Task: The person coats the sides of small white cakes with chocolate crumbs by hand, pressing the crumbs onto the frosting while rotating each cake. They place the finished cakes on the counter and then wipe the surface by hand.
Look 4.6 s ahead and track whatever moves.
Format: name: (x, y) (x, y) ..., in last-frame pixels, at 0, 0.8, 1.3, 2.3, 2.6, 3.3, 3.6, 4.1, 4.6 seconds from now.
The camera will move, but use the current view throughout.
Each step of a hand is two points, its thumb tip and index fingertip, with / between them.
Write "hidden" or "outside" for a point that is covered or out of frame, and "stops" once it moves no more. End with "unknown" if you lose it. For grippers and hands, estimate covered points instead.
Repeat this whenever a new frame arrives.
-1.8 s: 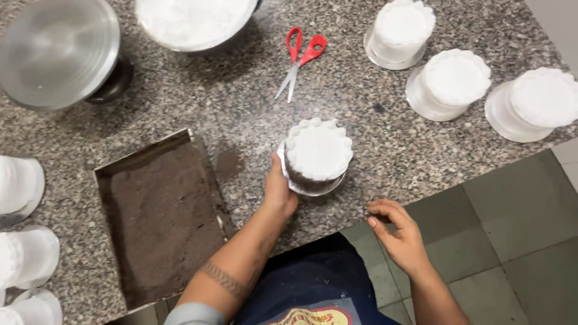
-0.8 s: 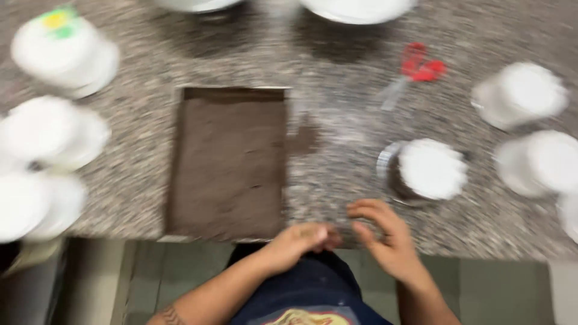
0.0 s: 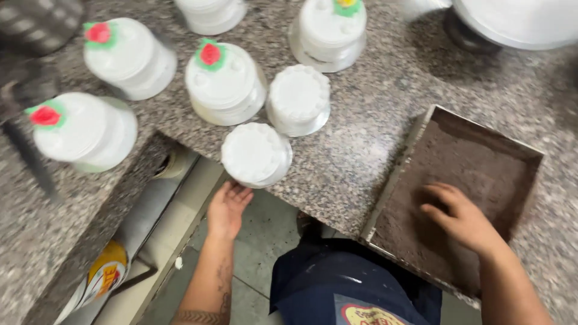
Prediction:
small white cake with piped border: (256, 155) (248, 161) (247, 167) (407, 181) (422, 194) (424, 205) (425, 205) (450, 178) (449, 177)
left hand: (225, 184)/(236, 178) (207, 178)/(224, 165) (214, 172)/(221, 159) (373, 156)/(389, 155) (388, 151)/(409, 163) (398, 153)/(415, 174) (411, 150)/(419, 173) (416, 129)/(443, 145) (416, 118)/(426, 137)
right hand: (428, 208)/(429, 188) (419, 168)/(410, 148) (385, 229)/(390, 206) (550, 215)/(528, 205) (552, 205)/(538, 188) (571, 226)/(494, 182) (516, 194)/(476, 180) (494, 197)/(480, 181) (485, 201)/(496, 175)

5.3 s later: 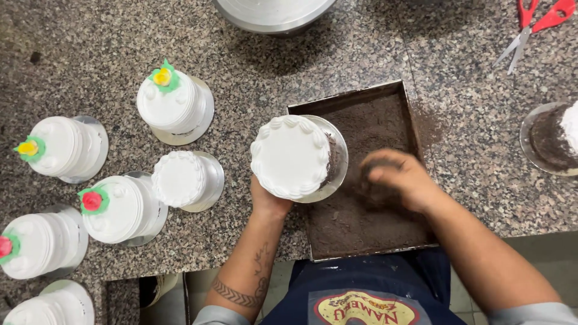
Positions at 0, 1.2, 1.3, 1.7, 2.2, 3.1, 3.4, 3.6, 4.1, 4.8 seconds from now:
small white cake with piped border: (296, 158) (327, 174) (327, 174) (328, 174) (320, 164) (295, 149) (303, 159) (316, 163) (326, 170) (330, 180)
left hand: (264, 150)/(281, 137) (280, 149)/(314, 145) (281, 148)/(316, 146) (291, 138)/(324, 141) (271, 138)/(304, 132) (266, 150)/(283, 136) (272, 155)/(289, 142) (283, 159)/(301, 146) (277, 158)/(312, 146) (281, 145)/(312, 149)
right hand: (375, 174)/(364, 165) (400, 141)/(353, 130) (402, 145)/(352, 131) (383, 122)/(358, 124) (385, 144)/(373, 123) (366, 225)/(361, 198) (391, 152)/(377, 143) (416, 127)/(395, 125) (391, 139)/(364, 129) (400, 156)/(379, 131)

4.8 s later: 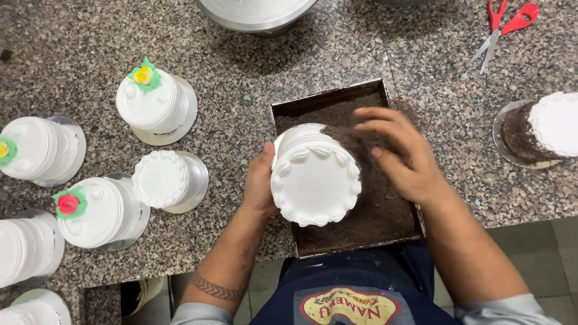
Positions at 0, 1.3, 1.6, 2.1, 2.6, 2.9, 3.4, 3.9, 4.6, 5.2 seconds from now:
small white cake with piped border: (315, 178) (302, 180) (310, 181) (314, 187) (316, 166) (307, 159) (301, 147) (267, 147) (306, 161) (312, 170)
left hand: (266, 143)/(297, 148) (265, 142)/(293, 147) (274, 142)/(301, 152) (281, 143)/(307, 154) (276, 130)/(307, 138) (259, 137)/(291, 132) (242, 122)/(272, 121) (227, 145)/(248, 130) (257, 154)/(287, 142) (260, 154)/(296, 146)
right hand: (383, 152)/(362, 128) (396, 128)/(376, 133) (377, 145)/(347, 135) (382, 160)/(329, 142) (356, 140)/(339, 141) (360, 146)/(349, 130) (338, 144)/(331, 118) (344, 226)/(330, 209) (388, 127)/(366, 120) (381, 130)/(339, 122)

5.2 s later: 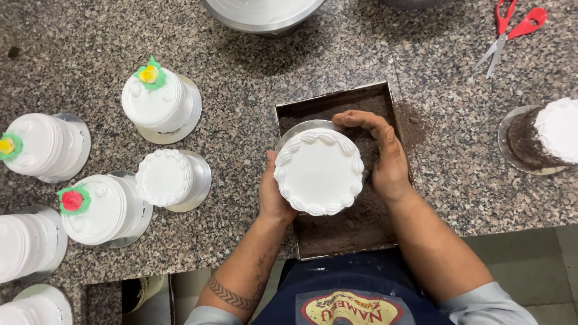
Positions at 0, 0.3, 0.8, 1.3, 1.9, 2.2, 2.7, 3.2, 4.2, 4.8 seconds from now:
small white cake with piped border: (318, 170) (323, 174) (313, 173) (292, 166) (314, 180) (319, 186) (322, 184) (323, 175) (308, 139) (288, 143)
left hand: (267, 153)/(303, 145) (272, 148)/(306, 145) (266, 133)/(289, 140) (258, 145)/(279, 140) (277, 146)/(307, 150) (282, 149)/(308, 155) (284, 148)/(309, 153) (297, 131)/(321, 140) (258, 129)/(285, 122) (256, 148)/(271, 135)
right hand: (390, 131)/(348, 122) (393, 143)/(337, 130) (363, 149)/(348, 129) (350, 221)/(342, 191) (402, 124)/(381, 129) (379, 139)/(351, 136) (389, 158)/(356, 144) (356, 141)/(337, 146) (347, 175)/(344, 147) (350, 186)/(345, 175)

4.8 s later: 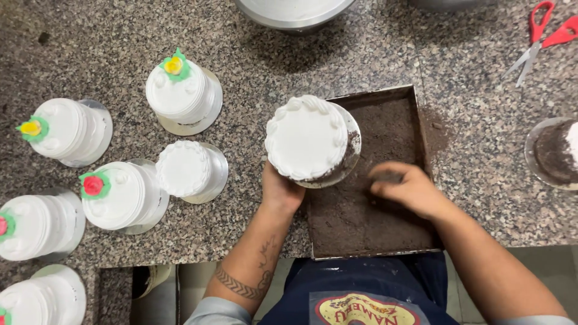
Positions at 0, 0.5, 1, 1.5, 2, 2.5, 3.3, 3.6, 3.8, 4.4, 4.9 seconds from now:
small white cake with piped border: (311, 141) (335, 147) (347, 137) (339, 133) (346, 145) (336, 159) (324, 133) (337, 137) (344, 140) (349, 150) (343, 162)
left hand: (278, 144)/(293, 132) (290, 150)/(313, 139) (294, 145)/(326, 131) (285, 141)/(317, 124) (293, 139)/(325, 127) (285, 119)/(310, 127) (285, 143)/(305, 129) (293, 148)/(319, 134) (296, 150)/(324, 136) (297, 148)/(329, 136) (292, 129)/(319, 131)
right hand: (372, 188)/(367, 176) (436, 127)/(414, 117) (437, 124)/(413, 106) (420, 113)/(391, 94) (444, 127)/(393, 101) (411, 139)/(395, 114) (375, 201)/(368, 188) (475, 124)/(449, 126) (449, 120)/(429, 113) (449, 127)/(395, 104) (419, 138)/(407, 117)

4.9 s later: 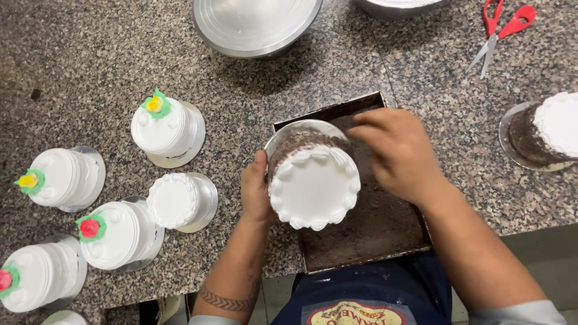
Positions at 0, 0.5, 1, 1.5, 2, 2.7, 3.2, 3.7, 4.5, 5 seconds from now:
small white cake with piped border: (312, 178) (289, 167) (297, 187) (312, 191) (320, 203) (304, 173) (299, 160) (279, 160) (309, 175) (311, 172)
left hand: (257, 154)/(286, 151) (250, 162)/(269, 149) (253, 170)/(280, 161) (269, 169)/(298, 166) (284, 164)/(308, 175) (254, 160)/(288, 151) (248, 153)/(275, 143) (249, 162)/(270, 146) (269, 172)/(293, 157) (260, 171)/(293, 153)
right hand: (374, 147)/(358, 130) (350, 223)/(347, 191) (384, 152)/(366, 153) (375, 159)/(347, 140) (385, 149)/(347, 136) (370, 167)/(358, 152) (343, 178)/(331, 153) (356, 222)/(348, 209) (373, 153)/(354, 135) (379, 176)/(356, 127)

